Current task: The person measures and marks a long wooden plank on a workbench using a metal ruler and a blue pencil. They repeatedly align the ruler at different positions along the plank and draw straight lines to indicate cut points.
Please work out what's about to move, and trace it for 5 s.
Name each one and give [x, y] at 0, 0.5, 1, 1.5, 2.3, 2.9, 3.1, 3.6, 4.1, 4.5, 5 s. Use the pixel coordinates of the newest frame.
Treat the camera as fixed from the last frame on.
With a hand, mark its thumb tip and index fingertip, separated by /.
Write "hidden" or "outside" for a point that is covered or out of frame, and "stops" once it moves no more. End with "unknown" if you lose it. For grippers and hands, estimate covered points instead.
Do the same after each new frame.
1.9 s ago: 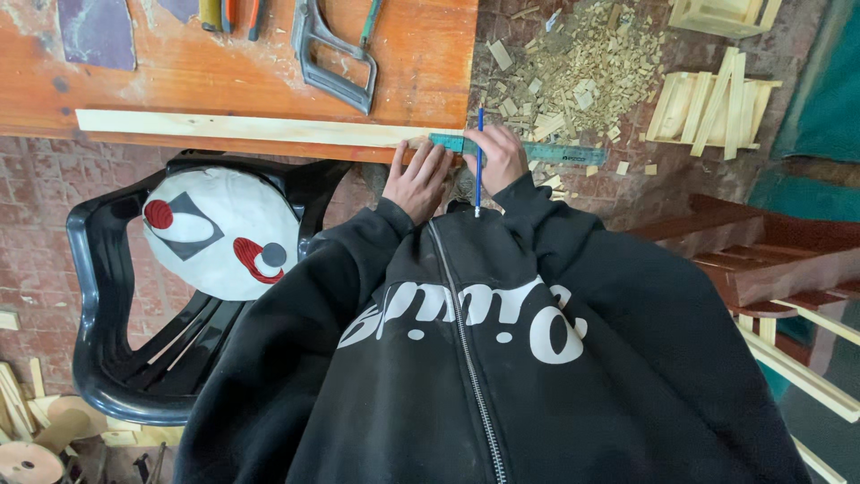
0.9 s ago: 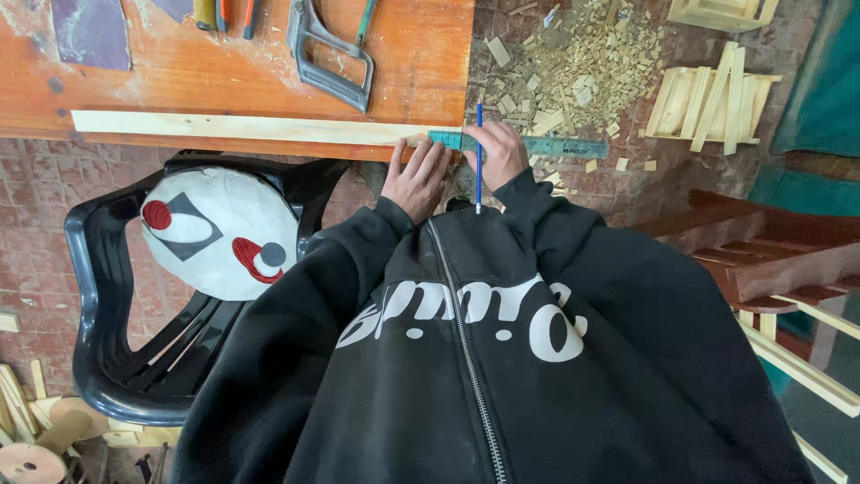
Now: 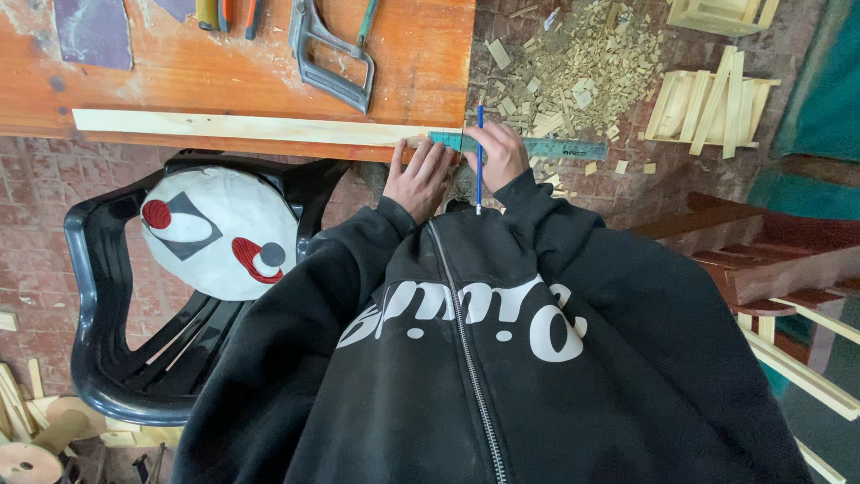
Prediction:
teal ruler: [517, 147] [516, 145] [517, 144] [517, 144] [518, 144] [518, 145] [519, 144] [512, 150] [445, 123] [427, 146] [425, 141]
blue pencil: [480, 159] [512, 153] [506, 99] [488, 127] [473, 127] [461, 127] [498, 129] [530, 162] [494, 163] [452, 189] [498, 167]
left hand: [442, 182]/[451, 151] [442, 180]/[450, 149] [441, 177]/[450, 148] [441, 179]/[451, 150] [439, 176]/[450, 151] [441, 176]/[450, 149] [441, 179]/[451, 149] [445, 176]/[449, 149] [462, 168]/[456, 134] [437, 173]/[433, 135] [434, 173]/[430, 135]
right hand: [466, 151]/[462, 130] [496, 119]/[474, 106] [464, 130]/[461, 125] [450, 129]/[450, 123] [442, 129]/[443, 128] [430, 123]/[450, 129] [447, 106]/[453, 121] [508, 152]/[514, 136] [474, 142]/[469, 133] [436, 165]/[438, 155] [464, 142]/[466, 135]

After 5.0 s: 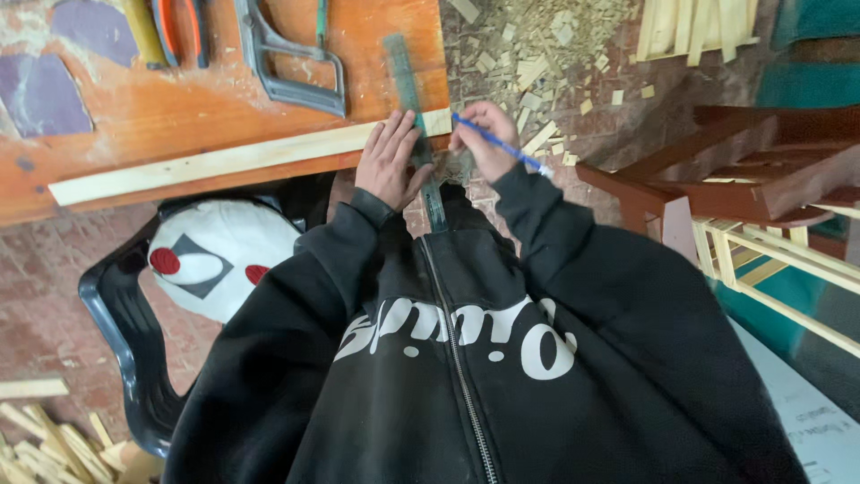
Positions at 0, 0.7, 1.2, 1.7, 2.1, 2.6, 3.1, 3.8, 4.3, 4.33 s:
blue pencil: [500, 144] [480, 115] [478, 121] [479, 122] [477, 125] [473, 139] [477, 122] [475, 132] [484, 164] [483, 167]
right hand: [459, 126]/[459, 117] [441, 115]/[438, 110] [444, 117]/[438, 110] [444, 120]/[440, 111] [443, 120]/[438, 111] [437, 144]/[437, 140] [445, 128]/[442, 127] [442, 123]/[434, 116] [451, 158]/[444, 157] [451, 159]/[445, 157]

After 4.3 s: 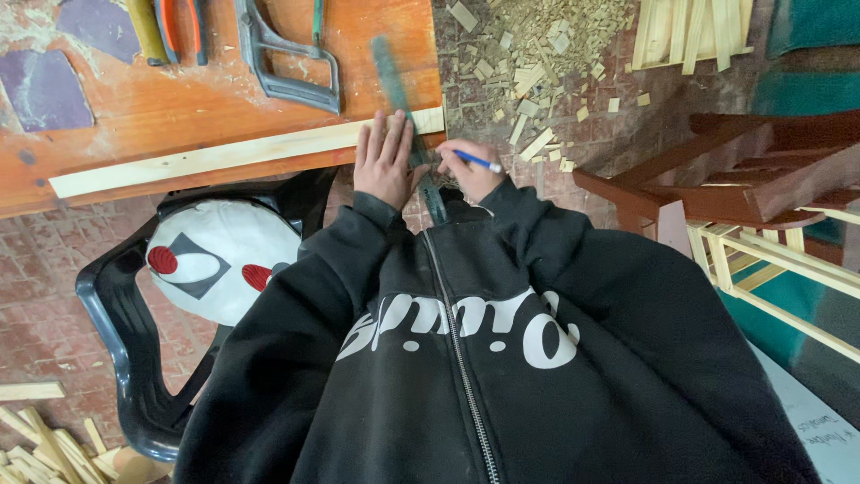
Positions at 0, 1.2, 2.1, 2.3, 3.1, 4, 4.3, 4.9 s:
teal ruler: [410, 130] [454, 126] [470, 120] [469, 119] [482, 123] [496, 120] stops
blue pencil: [473, 160] [498, 137] [503, 130] [485, 135] [472, 150] [465, 150] stops
left hand: [431, 167]/[412, 121] [427, 171]/[415, 136] [433, 158]/[430, 132] [432, 158]/[428, 130] [430, 167]/[435, 137] [439, 166]/[440, 140] [433, 165]/[430, 138] [432, 162]/[432, 137]
right hand: [442, 152]/[435, 149] [482, 131]/[479, 109] [471, 112]/[469, 105] [453, 118]/[450, 109] [457, 135]/[451, 119] [452, 133]/[442, 118] stops

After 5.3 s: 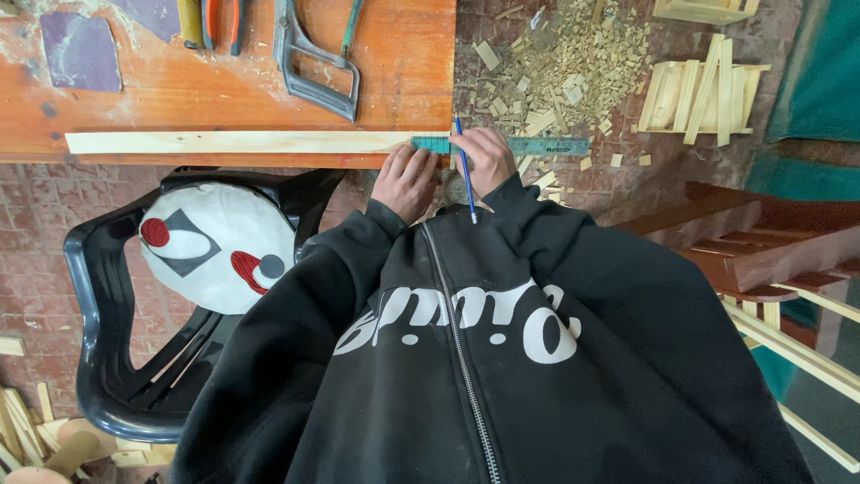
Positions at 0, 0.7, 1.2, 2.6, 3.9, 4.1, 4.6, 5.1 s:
blue pencil: [465, 168] [466, 169] [466, 168] [491, 142] [459, 126] [452, 125] [430, 121] [483, 128]
right hand: [457, 153]/[448, 137] [456, 152]/[447, 136] [456, 153]/[448, 137] [460, 124]/[454, 112] [429, 132]/[432, 132] [423, 129]/[429, 131] [414, 127]/[430, 130] [444, 113]/[444, 118]

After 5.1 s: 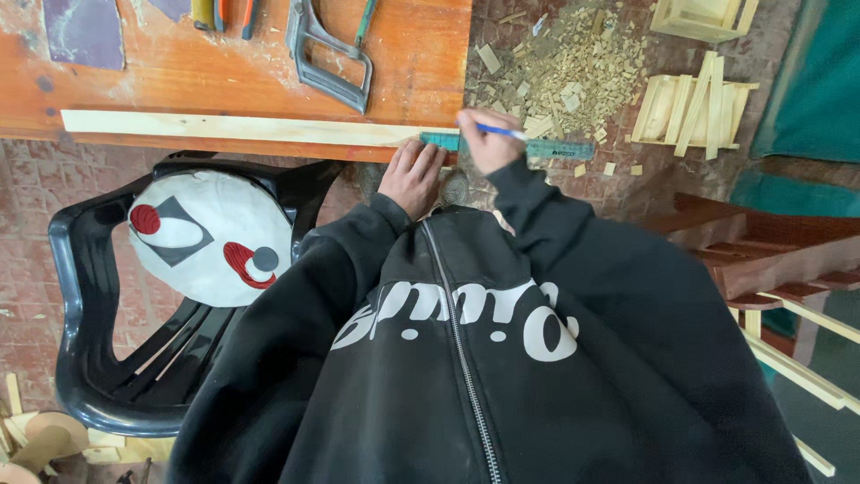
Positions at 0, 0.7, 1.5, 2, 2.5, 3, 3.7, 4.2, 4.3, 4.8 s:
teal ruler: [508, 147] [475, 144] [423, 143] stops
blue pencil: [496, 130] [500, 169] [441, 186] [486, 149] [489, 140] [480, 143] stops
left hand: [442, 176]/[445, 150] [421, 160]/[420, 137] [420, 166]/[428, 133] [432, 169]/[424, 130] [431, 173]/[425, 131] [432, 181]/[424, 132] stops
right hand: [458, 113]/[457, 119] [487, 151]/[489, 137] [428, 164]/[425, 148] [459, 131]/[459, 125] [455, 135]/[453, 128] stops

